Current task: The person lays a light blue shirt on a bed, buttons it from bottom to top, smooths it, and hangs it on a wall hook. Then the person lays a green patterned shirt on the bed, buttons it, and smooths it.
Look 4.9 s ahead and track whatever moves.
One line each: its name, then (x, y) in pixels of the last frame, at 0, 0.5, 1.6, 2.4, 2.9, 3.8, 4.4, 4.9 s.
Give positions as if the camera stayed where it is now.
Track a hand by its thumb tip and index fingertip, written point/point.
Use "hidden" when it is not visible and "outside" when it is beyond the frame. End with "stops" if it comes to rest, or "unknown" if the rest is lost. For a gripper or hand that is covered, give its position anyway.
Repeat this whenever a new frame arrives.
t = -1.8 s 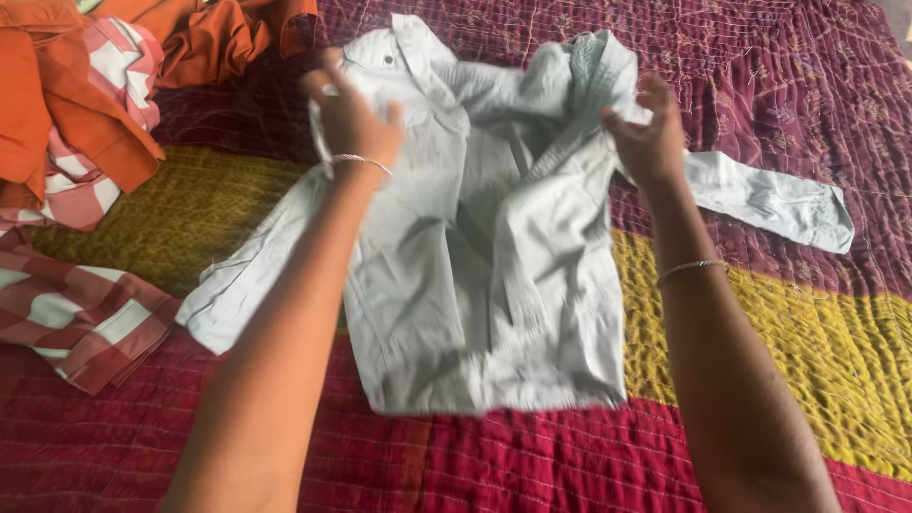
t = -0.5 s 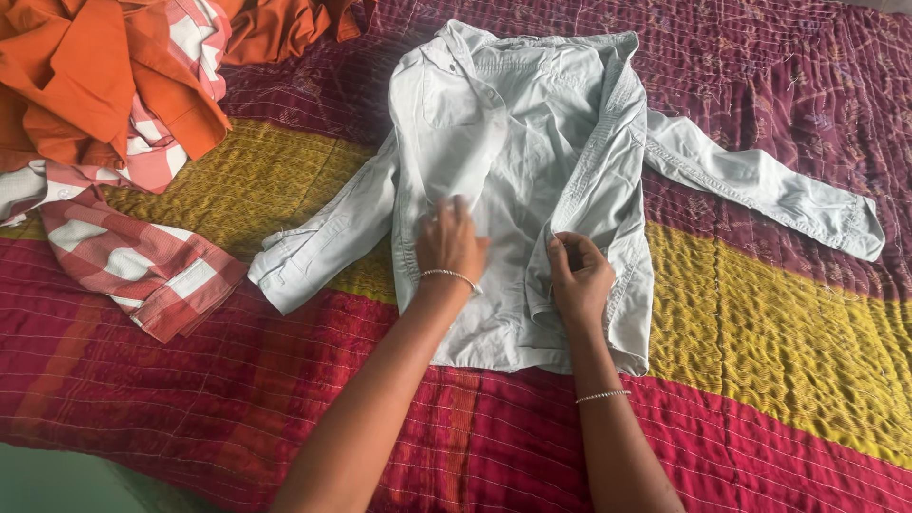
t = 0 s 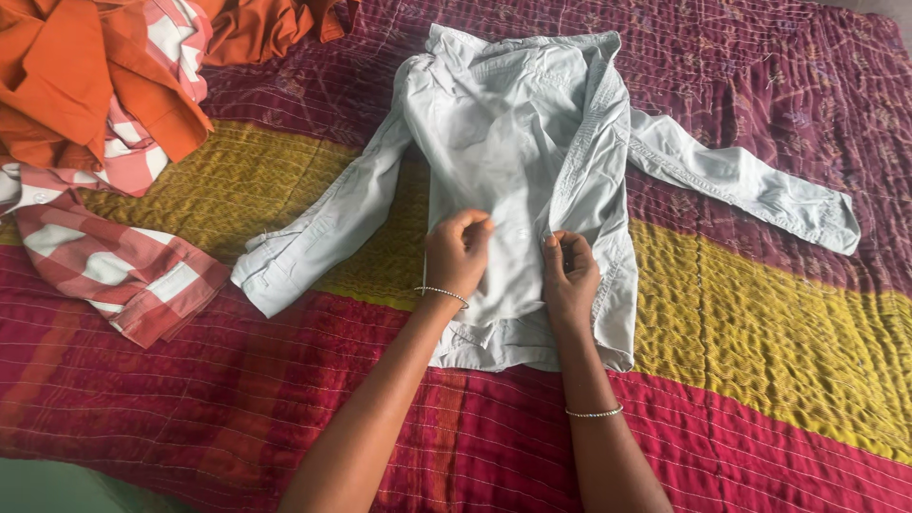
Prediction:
left hand: (483, 222)/(483, 216) (507, 252)/(497, 245) (516, 242)/(506, 244) (515, 240)/(506, 243) (516, 238)/(505, 241) (513, 244)/(509, 239) (512, 252)/(518, 240) (491, 321)/(471, 269)
right hand: (550, 238)/(549, 238) (542, 243)/(540, 241) (530, 246)/(523, 233) (536, 242)/(524, 230) (515, 250)/(525, 234) (521, 249)/(529, 242) (528, 253)/(532, 244) (552, 308)/(572, 266)

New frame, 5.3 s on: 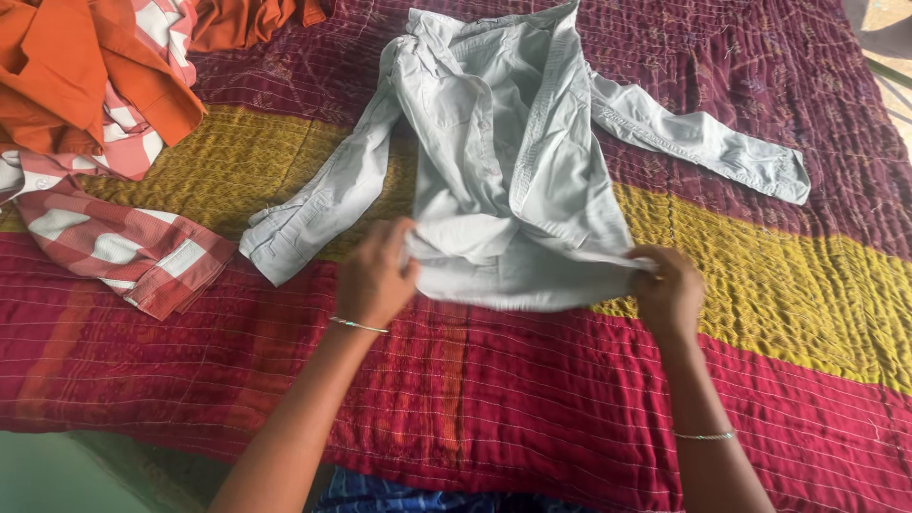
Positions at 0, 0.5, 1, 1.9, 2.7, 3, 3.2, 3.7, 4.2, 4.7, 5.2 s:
light blue long-sleeved shirt: (506, 171) (507, 195) (511, 248) (503, 246) (495, 238) (500, 244) (501, 245) (502, 241) stops
left hand: (411, 262)/(413, 230) (402, 298)/(394, 284) (465, 387)/(457, 377) (493, 278)/(487, 276) (501, 283)/(495, 288) (503, 279)/(496, 285) (505, 278)/(497, 288) (503, 283)/(500, 288) (504, 282)/(502, 286) (506, 280)/(498, 285) (503, 283)/(493, 277)
right hand: (641, 272)/(630, 255) (672, 323)/(658, 300) (661, 360)/(664, 333) (513, 281)/(517, 278) (509, 290)/(514, 277) (507, 297)/(511, 279) (507, 299)/(510, 278) (509, 294)/(514, 275) (513, 288)/(516, 274) (508, 285)/(516, 283) (513, 291)/(507, 277)

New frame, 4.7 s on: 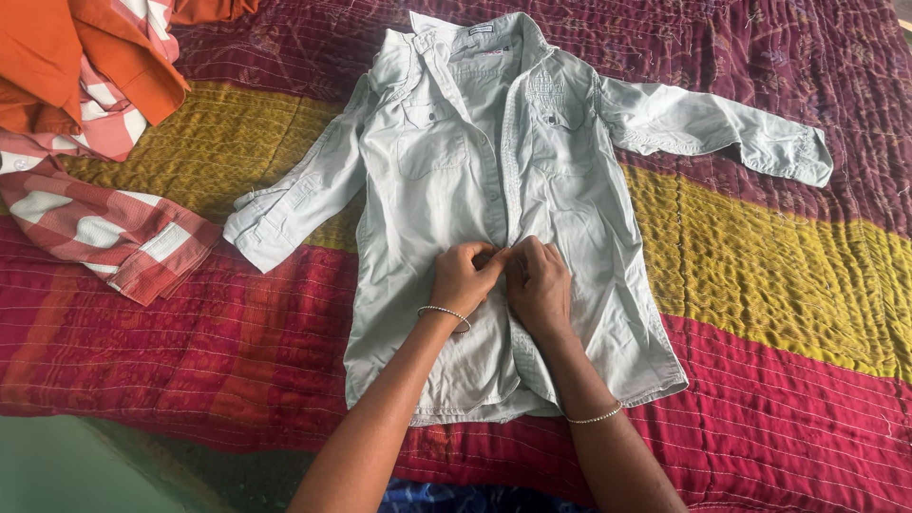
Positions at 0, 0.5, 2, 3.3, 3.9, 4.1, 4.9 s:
left hand: (509, 254)/(501, 260) (506, 258)/(496, 253) (484, 201)/(483, 190) (492, 183)/(488, 188) (495, 179)/(494, 192) (497, 179)/(496, 192) (505, 185)/(495, 187)
right hand: (511, 260)/(519, 257) (516, 265)/(510, 251) (502, 201)/(512, 191) (499, 191)/(505, 180) (507, 192)/(505, 180) stops

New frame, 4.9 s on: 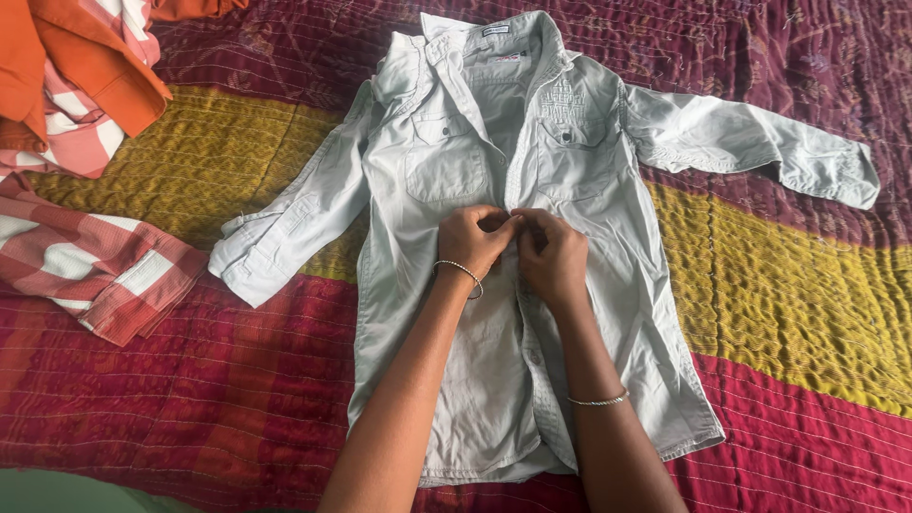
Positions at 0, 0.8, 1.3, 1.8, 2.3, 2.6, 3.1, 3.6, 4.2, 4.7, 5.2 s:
light blue long-sleeved shirt: (513, 237) (515, 235) (518, 236) (514, 237) (514, 234) (517, 236) (519, 238) (519, 240) (514, 239) (515, 255) (512, 244)
left hand: (518, 220)/(507, 221) (509, 221)/(503, 211) (504, 219)/(504, 213) (508, 210)/(501, 215) (508, 213)/(501, 218) (511, 214)/(504, 219) (519, 226)/(510, 217) (516, 220)/(513, 216) (508, 218)/(494, 202) (505, 217)/(497, 212) (506, 159)/(503, 160)
right hand: (526, 227)/(521, 212) (517, 220)/(522, 209) (519, 224)/(525, 210) (515, 225)/(522, 221) (517, 225)/(525, 223) (520, 226)/(526, 223) (530, 218)/(531, 220) (527, 224)/(531, 220) (523, 223)/(524, 216) (520, 171)/(532, 169) (524, 163)/(536, 157)

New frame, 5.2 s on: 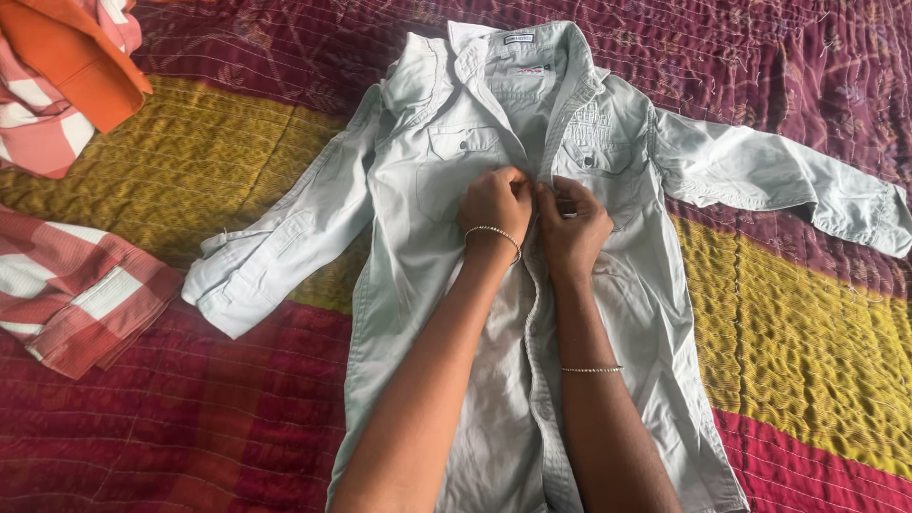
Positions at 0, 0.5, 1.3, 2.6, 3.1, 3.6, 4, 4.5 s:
left hand: (524, 181)/(520, 181) (529, 182)/(526, 180) (528, 182)/(525, 176) (530, 185)/(510, 144) (535, 185)/(510, 147) (531, 189)/(495, 146) (529, 192)/(508, 161) (530, 189)/(516, 178)

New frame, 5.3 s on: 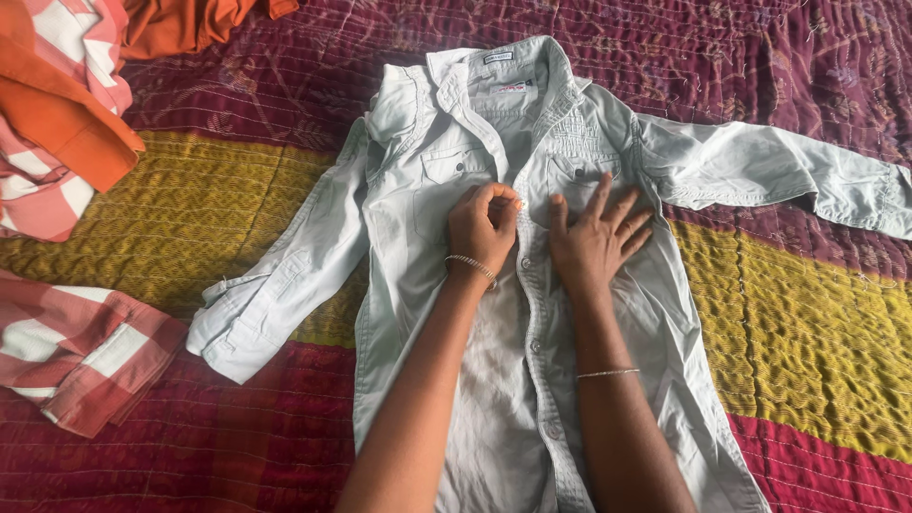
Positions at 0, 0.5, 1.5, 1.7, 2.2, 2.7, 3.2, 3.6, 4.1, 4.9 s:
light blue long-sleeved shirt: (523, 291) (534, 298) (518, 286) (523, 276) (523, 255) stops
left hand: (517, 200)/(509, 196) (366, 190)/(345, 164) (470, 138)/(474, 131) (484, 128)/(482, 121) (516, 120)/(504, 122) (518, 121)/(502, 126) (521, 121)/(508, 129) (515, 143)/(509, 127) (511, 145)/(510, 128) (519, 147)/(511, 140)
right hand: (556, 199)/(611, 173) (708, 167)/(715, 129) (549, 127)/(542, 120) (554, 119)/(547, 111) (527, 129)/(529, 120) (517, 139)/(525, 128) (522, 136)/(529, 125) (525, 144)/(528, 126) stops

